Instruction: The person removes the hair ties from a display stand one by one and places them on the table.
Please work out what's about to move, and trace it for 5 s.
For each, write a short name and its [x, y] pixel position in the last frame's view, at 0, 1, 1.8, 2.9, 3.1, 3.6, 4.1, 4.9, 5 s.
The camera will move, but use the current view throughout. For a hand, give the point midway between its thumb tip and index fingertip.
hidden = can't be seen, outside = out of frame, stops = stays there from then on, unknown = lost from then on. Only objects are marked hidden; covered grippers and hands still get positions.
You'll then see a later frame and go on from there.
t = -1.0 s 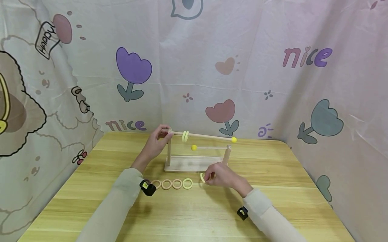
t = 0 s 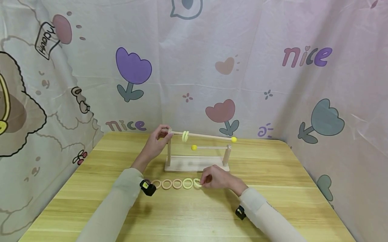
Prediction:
yellow hair tie: [187, 136] [187, 136] [187, 136] [187, 136] [187, 136] [187, 137] [193, 137] [206, 137] [208, 138]
right hand: [198, 188] [199, 189] [198, 186] [183, 145] [182, 142] [182, 141] [189, 141] [203, 142] [205, 142]

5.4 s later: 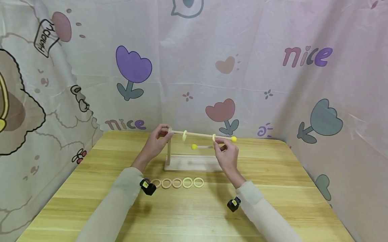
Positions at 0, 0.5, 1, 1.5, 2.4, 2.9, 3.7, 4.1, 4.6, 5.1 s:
yellow hair tie: [214, 138] [220, 138] [225, 138] [230, 139] [235, 138] [240, 139] [225, 153] [217, 165] [212, 174] [209, 181]
right hand: [211, 142] [218, 143] [223, 143] [228, 143] [235, 142] [239, 143] [224, 158] [215, 171] [210, 180] [207, 187]

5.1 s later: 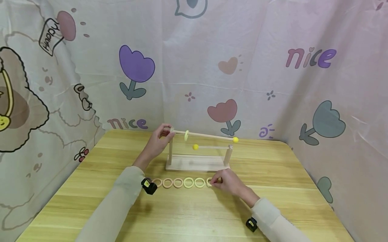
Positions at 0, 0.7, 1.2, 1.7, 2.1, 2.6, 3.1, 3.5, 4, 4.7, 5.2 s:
yellow hair tie: [186, 135] [186, 135] [186, 135] [186, 135] [186, 135] [186, 135] [186, 135] [188, 135] [196, 135] [209, 136] [217, 137]
right hand: [208, 187] [208, 189] [206, 180] [200, 157] [193, 148] [185, 141] [181, 139] [184, 140] [191, 140] [206, 139] [215, 140]

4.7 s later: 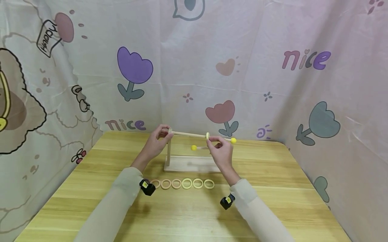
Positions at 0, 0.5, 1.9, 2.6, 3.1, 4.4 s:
yellow hair tie: [207, 136] [215, 138] [235, 139] [239, 140] [236, 146] [221, 174]
right hand: [204, 140] [213, 141] [235, 142] [238, 143] [235, 150] [220, 179]

